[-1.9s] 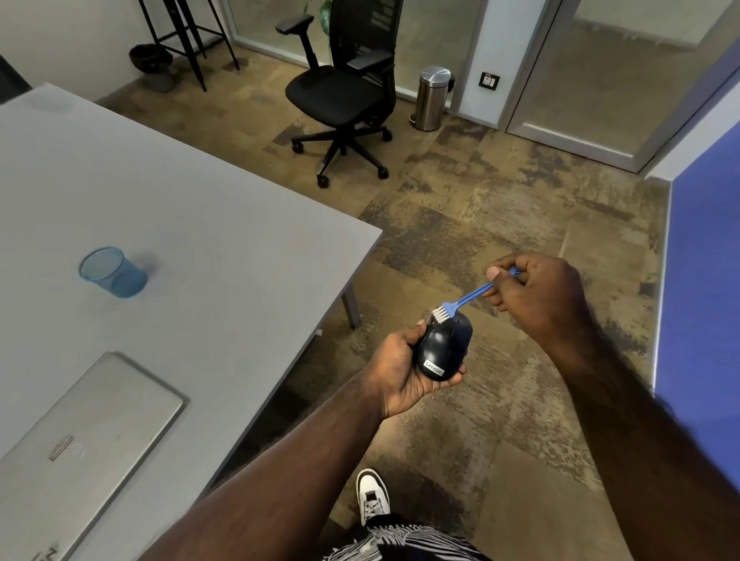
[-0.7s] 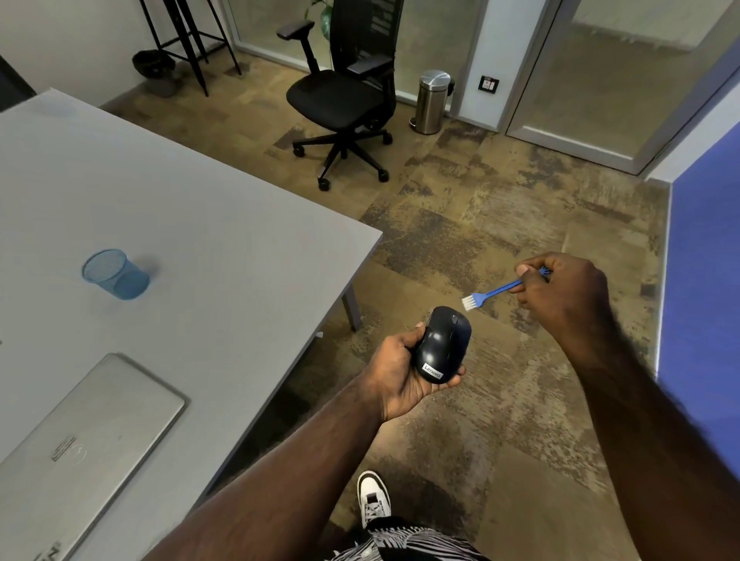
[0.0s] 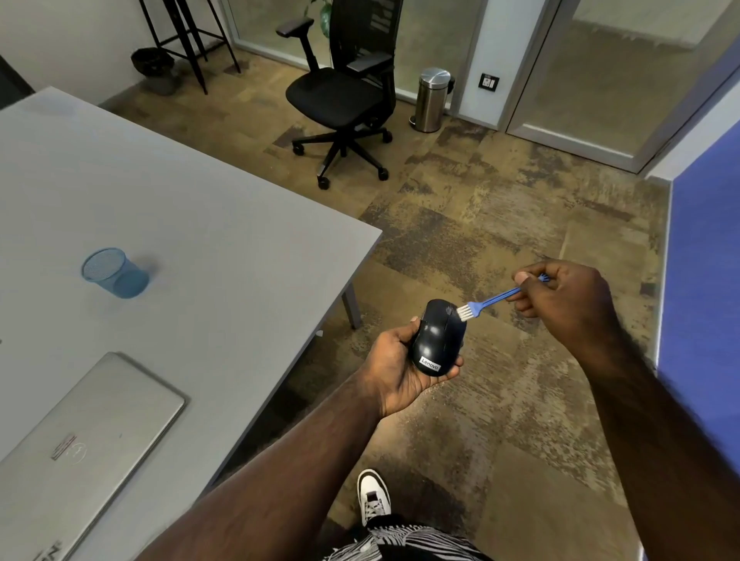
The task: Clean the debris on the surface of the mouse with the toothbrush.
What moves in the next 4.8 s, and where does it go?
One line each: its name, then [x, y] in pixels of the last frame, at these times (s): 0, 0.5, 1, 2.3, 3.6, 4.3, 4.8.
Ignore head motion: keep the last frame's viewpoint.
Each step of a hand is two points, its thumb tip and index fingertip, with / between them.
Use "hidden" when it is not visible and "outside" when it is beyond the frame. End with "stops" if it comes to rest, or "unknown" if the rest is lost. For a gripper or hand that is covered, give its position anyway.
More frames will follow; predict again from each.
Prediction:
blue toothbrush with white bristles: [501, 297] [456, 325] [467, 301] [482, 307] [482, 287] stops
left hand: [418, 324]/[454, 333] [418, 322]/[452, 330] [417, 325]/[449, 331] [410, 323]/[444, 326] [406, 322]/[449, 326] [408, 324]/[440, 328] [410, 325]/[441, 328]
right hand: [523, 272]/[518, 275] [467, 298]/[463, 301] [484, 279]/[479, 278] [502, 280]/[496, 279] [503, 263]/[497, 261] [495, 263]/[490, 263] [492, 262]/[486, 263]

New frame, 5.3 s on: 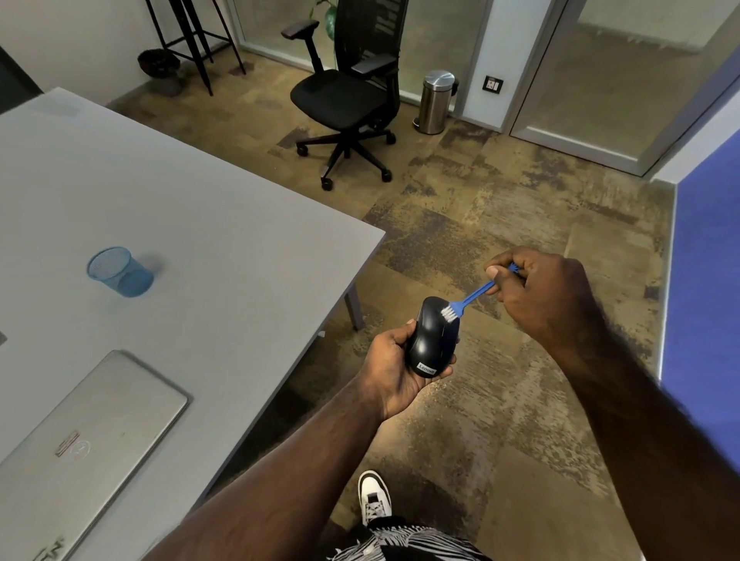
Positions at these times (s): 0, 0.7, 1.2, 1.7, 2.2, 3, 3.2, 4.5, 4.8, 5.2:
blue toothbrush with white bristles: [478, 293] [478, 292] [481, 286] [470, 297] [468, 290] [468, 309] [472, 300] [469, 315] [465, 313] [455, 323]
left hand: [414, 326]/[444, 331] [418, 329]/[446, 331] [418, 329]/[448, 331] [417, 328]/[446, 330] [417, 324]/[445, 325] [423, 332]/[439, 313] [427, 340]/[444, 317] [428, 332]/[448, 330] [415, 315]/[445, 331] [408, 322]/[439, 327]
right hand: [494, 267]/[488, 267] [491, 265]/[486, 266] [496, 261]/[491, 262] [483, 272]/[477, 270] [484, 273]/[477, 267] [486, 288]/[477, 282] [489, 281]/[481, 275] [484, 289]/[476, 287] [480, 286]/[472, 282] [471, 293]/[463, 291]

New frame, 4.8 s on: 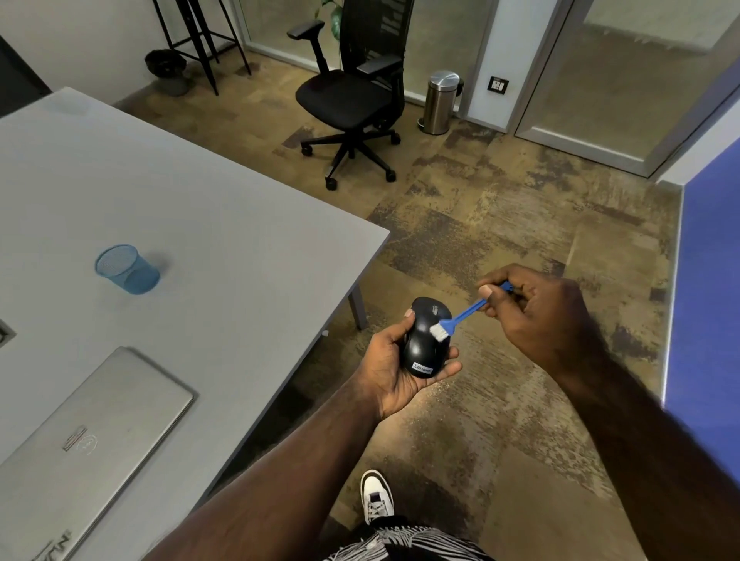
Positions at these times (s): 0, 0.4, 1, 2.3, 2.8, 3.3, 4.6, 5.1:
black computer mouse: [427, 338] [427, 339] [419, 335] [432, 338] [439, 336] stops
blue toothbrush with white bristles: [471, 311] [460, 321] [472, 309] [488, 311] [485, 304] [476, 302] [475, 296] [470, 298]
left hand: [420, 313]/[449, 330] [412, 320]/[443, 326] [406, 321]/[433, 323] [437, 373]/[424, 301] [443, 378]/[431, 298] [447, 383]/[433, 297] [444, 388]/[441, 296] [441, 387]/[441, 295]
right hand: [486, 285]/[477, 281] [477, 292]/[469, 289] [491, 283]/[481, 274] [508, 285]/[499, 276] [504, 281]/[497, 273] [497, 277]/[488, 268] [493, 271]/[481, 268] [481, 270]/[471, 269]

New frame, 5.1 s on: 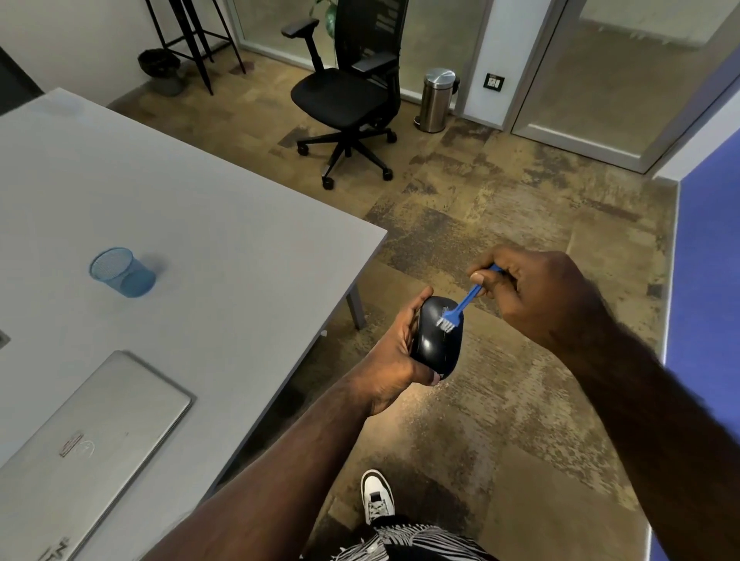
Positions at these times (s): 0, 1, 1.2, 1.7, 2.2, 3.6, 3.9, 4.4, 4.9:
black computer mouse: [438, 338] [432, 334] [432, 333] [429, 328] [431, 333] [417, 322] [414, 327] [413, 329] [404, 327]
blue toothbrush with white bristles: [468, 298] [486, 306] [490, 292] [462, 332] [470, 291] [468, 307] [461, 287] [430, 288] [447, 284]
left hand: [440, 389]/[439, 295] [435, 369]/[430, 292] [429, 360]/[432, 292] [407, 320]/[430, 308] [420, 321]/[438, 303] [401, 316]/[425, 300] [397, 326]/[421, 306] [394, 326]/[415, 307] [386, 324]/[411, 305]
right hand: [479, 271]/[469, 269] [504, 280]/[491, 275] [510, 274]/[499, 267] [480, 304]/[468, 298] [488, 274]/[479, 266] [490, 286]/[480, 279] [482, 268]/[474, 260] [447, 269]/[439, 263] [465, 265]/[456, 259]

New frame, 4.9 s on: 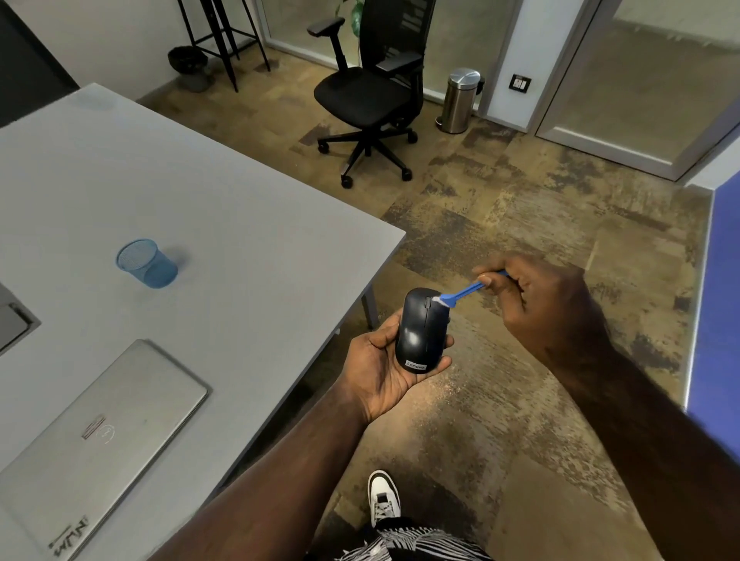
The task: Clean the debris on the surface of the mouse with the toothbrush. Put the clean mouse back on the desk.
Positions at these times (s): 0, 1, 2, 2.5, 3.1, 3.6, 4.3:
black computer mouse: [422, 331] [391, 323] [232, 323] [204, 312] [219, 322] [223, 326] [223, 327]
blue toothbrush with white bristles: [469, 290] [473, 279] [248, 280] [211, 276] [220, 294] stops
left hand: [404, 327]/[431, 309] [378, 315]/[408, 310] [221, 325]/[229, 320] [193, 315]/[197, 315] [212, 323]/[215, 326] [217, 330]/[218, 332] [189, 336]/[192, 334]
right hand: [489, 271]/[480, 265] [497, 261]/[490, 256] [269, 286]/[259, 290] [223, 285]/[218, 290] [233, 301]/[228, 306] [235, 304]/[232, 310] [239, 296]/[237, 297]

